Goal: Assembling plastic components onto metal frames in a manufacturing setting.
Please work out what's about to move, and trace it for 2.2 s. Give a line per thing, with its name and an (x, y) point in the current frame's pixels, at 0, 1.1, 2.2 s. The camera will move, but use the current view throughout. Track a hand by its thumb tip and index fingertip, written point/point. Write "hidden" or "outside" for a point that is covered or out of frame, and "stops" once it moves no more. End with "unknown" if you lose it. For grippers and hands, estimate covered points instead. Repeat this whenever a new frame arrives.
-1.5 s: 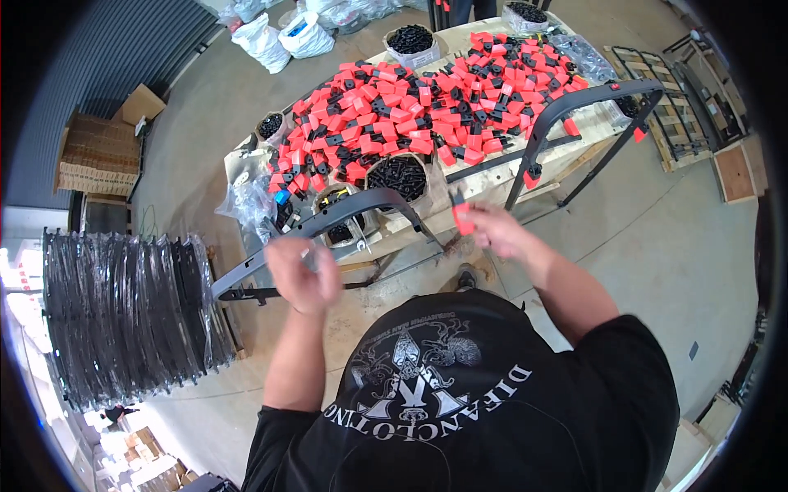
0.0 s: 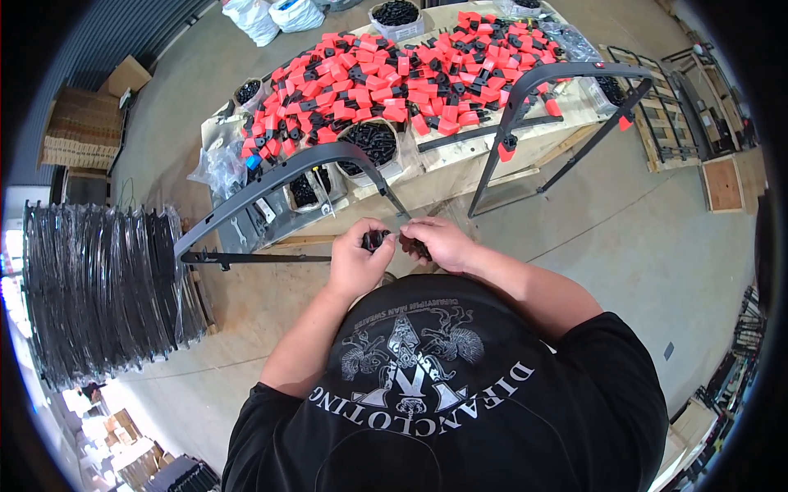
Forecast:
red and black plastic clip: (414, 246) (394, 217) (393, 211)
left hand: (394, 241)/(387, 234) (400, 202)/(397, 199) (391, 207)/(400, 208)
right hand: (403, 225)/(400, 240) (411, 191)/(412, 196) (391, 188)/(400, 202)

